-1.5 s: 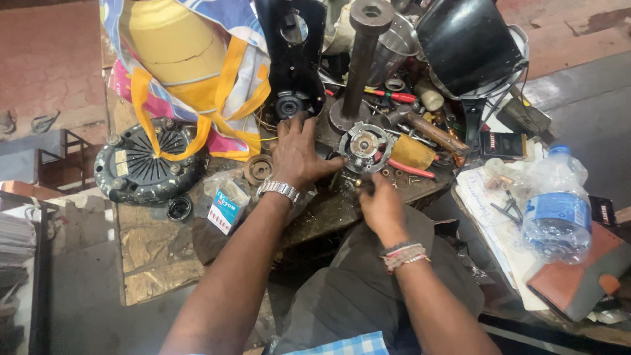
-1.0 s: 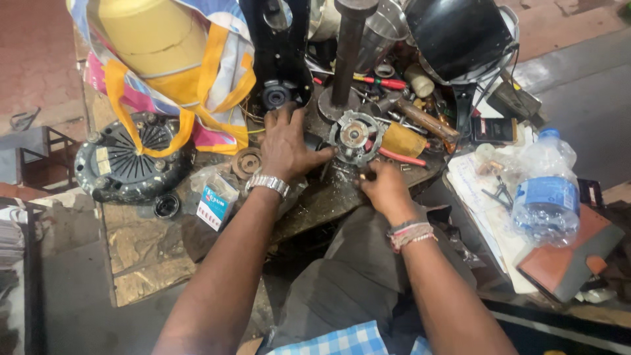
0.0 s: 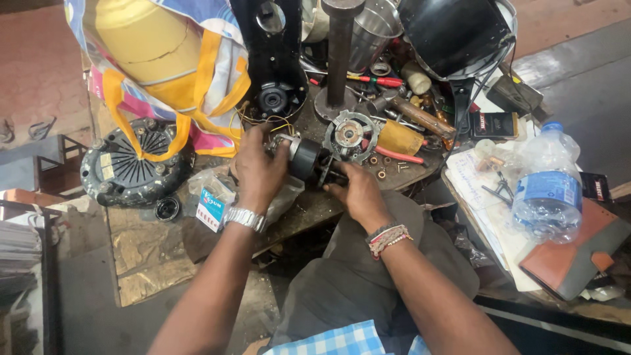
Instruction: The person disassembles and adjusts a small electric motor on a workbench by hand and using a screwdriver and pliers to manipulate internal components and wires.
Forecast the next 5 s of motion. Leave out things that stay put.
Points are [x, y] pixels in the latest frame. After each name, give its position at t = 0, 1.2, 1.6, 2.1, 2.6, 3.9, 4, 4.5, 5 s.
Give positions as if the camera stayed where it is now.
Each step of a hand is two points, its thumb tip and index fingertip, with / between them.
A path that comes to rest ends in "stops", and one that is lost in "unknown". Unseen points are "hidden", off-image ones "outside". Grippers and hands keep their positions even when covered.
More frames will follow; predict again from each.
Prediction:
small black electric motor with wires: [300, 157] [303, 148] [281, 144] [286, 142] [276, 146] stops
round silver motor end bracket: [349, 136] [349, 136] [349, 136] [349, 136] [357, 132] [350, 167] stops
small brass bushing: hidden hidden hidden [350, 175] [350, 176] [357, 160] [355, 161] hidden hidden
left hand: [287, 142]/[270, 123] [315, 159]/[269, 128] [291, 153]/[262, 126] [302, 147]/[280, 119] [361, 145]/[348, 121] [356, 180]/[348, 132] [354, 183]/[348, 133] [352, 191]/[344, 143] [355, 190]/[344, 145]
right hand: [327, 188]/[335, 164] [323, 188]/[333, 154] [308, 192]/[308, 158] [361, 168]/[363, 158] [357, 181]/[359, 175] [360, 169]/[363, 155] [359, 169]/[360, 155] [364, 177]/[357, 163] [371, 177]/[354, 168]

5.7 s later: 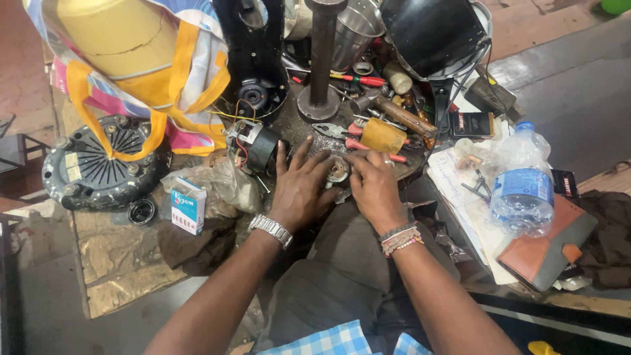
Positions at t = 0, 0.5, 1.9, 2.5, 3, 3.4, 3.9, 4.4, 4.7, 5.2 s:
left hand: [335, 193]/[333, 161] [334, 190]/[326, 152] [333, 172]/[326, 148] [322, 164]/[312, 157] [324, 163]/[316, 156] [333, 163]/[314, 156] [334, 165]/[312, 155] [333, 163]/[313, 153] [333, 161]/[314, 153] [318, 155]/[316, 155]
right hand: [355, 172]/[346, 155] [349, 178]/[335, 162] [352, 170]/[348, 152] [346, 171]/[341, 157] [346, 173]/[335, 160] [344, 171]/[341, 157] [371, 157]/[376, 145] [384, 176]/[382, 167] [381, 174]/[378, 167] [378, 171]/[377, 164]

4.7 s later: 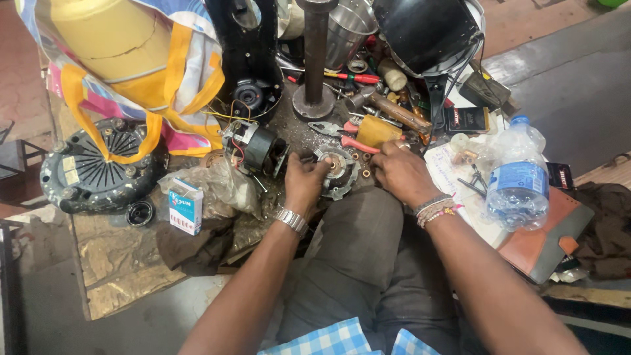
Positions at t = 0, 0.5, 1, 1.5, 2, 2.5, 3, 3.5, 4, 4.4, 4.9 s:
left hand: [330, 159]/[311, 152] [315, 154]/[313, 154] [318, 156]/[315, 155] [327, 164]/[315, 153] [327, 164]/[315, 150] [329, 160]/[316, 149] [307, 171]/[297, 156] [245, 192]/[241, 184] [278, 211]/[267, 218] [279, 210]/[261, 204] [265, 169]/[259, 163]
right hand: [378, 172]/[375, 165] [375, 169]/[374, 162] [340, 170]/[334, 160] [341, 168]/[338, 157] [341, 170]/[341, 159] [352, 173]/[343, 170] [380, 159]/[375, 150] [376, 159]/[372, 151] [373, 162]/[367, 155] [371, 163]/[366, 156] [292, 221]/[283, 215]

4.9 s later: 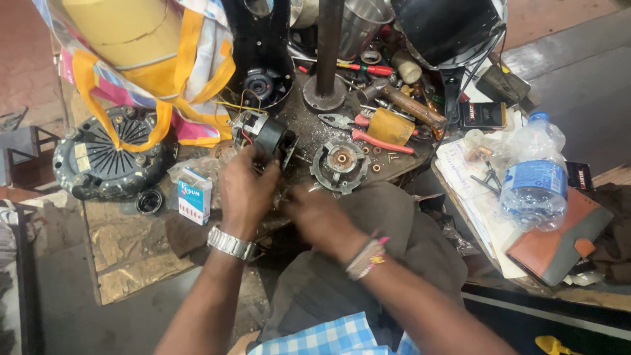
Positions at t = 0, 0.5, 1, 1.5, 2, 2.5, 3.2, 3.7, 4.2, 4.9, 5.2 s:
crumpled clear plastic bag of parts: [223, 170] [223, 170] [215, 190] [240, 188] [237, 193] [245, 186] stops
thin metal retainer plate: hidden [210, 133] [185, 125] [238, 135] [283, 143] [321, 151] [346, 155] [344, 156] [344, 161] stops
left hand: [274, 162]/[268, 155] [208, 131]/[204, 124] [182, 121]/[178, 115] [234, 179]/[228, 167] [225, 185]/[225, 174] [317, 150]/[320, 137] [342, 150]/[339, 136] [332, 155]/[329, 143] [332, 172]/[329, 158] [335, 179]/[332, 159] [335, 180]/[334, 159]
right hand: [299, 215]/[291, 209] [285, 187]/[287, 180] [228, 174]/[224, 163] [263, 183]/[263, 185] [253, 193]/[241, 192] [348, 158]/[348, 140] [357, 164]/[360, 139] [351, 167]/[357, 142] [349, 172]/[348, 147] [349, 173]/[349, 148] [352, 167]/[352, 151]

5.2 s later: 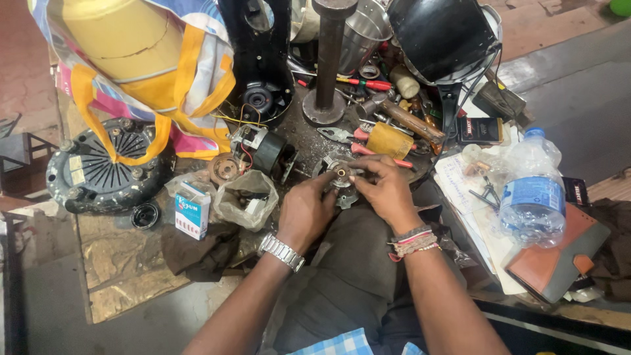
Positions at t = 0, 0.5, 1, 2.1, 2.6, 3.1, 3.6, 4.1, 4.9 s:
small metal screw: hidden hidden hidden [397, 174] [341, 154] stops
left hand: [334, 192]/[332, 171] [336, 195]/[336, 172] [332, 195]/[334, 172] [325, 214]/[317, 214] [340, 159]/[336, 152] [336, 163]/[330, 160] [336, 156]/[328, 165] [338, 151]/[329, 163] [339, 148]/[330, 158]
right hand: [351, 179]/[350, 163] [348, 180]/[346, 167] [369, 167]/[365, 145] [397, 177]/[400, 170] [344, 159]/[349, 154] [342, 166]/[344, 158] [341, 171]/[342, 160] [345, 168]/[350, 158] [344, 166]/[348, 156]

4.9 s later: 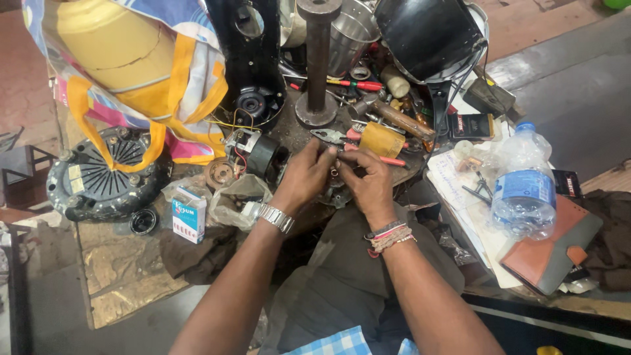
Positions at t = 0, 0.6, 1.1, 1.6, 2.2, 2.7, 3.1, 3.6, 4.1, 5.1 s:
round silver motor end bracket: [335, 181] [335, 181] [335, 181] [335, 181] [335, 181] [335, 181] [335, 181] [337, 174] [335, 176] [317, 130]
small brass bushing: [334, 173] [334, 173] [334, 173] [334, 173] [334, 173] [334, 173] [334, 173] [335, 170] [332, 169] [314, 122]
thin metal retainer plate: [334, 173] [334, 173] [334, 173] [334, 173] [334, 173] [334, 173] [334, 173] [335, 171] [334, 171] [315, 123]
small metal screw: [336, 156] [336, 154] [334, 154] [341, 151] [337, 151] [339, 149] [350, 146] [367, 145] [368, 151] hidden
left hand: [333, 147]/[325, 157] [332, 146]/[323, 153] [332, 149]/[322, 154] [336, 151]/[334, 159] [331, 148]/[332, 159] [326, 141]/[327, 161] [313, 146]/[307, 147] [343, 185]/[323, 153] [329, 166]/[310, 152] [306, 123]/[291, 110]
right hand: [339, 164]/[342, 155] [338, 163]/[342, 154] [338, 162]/[341, 154] [344, 158]/[345, 150] [342, 158]/[344, 151] [342, 159]/[344, 151] [352, 152]/[351, 145] [369, 147]/[367, 143] [372, 151]/[368, 146] [339, 181]/[342, 174]

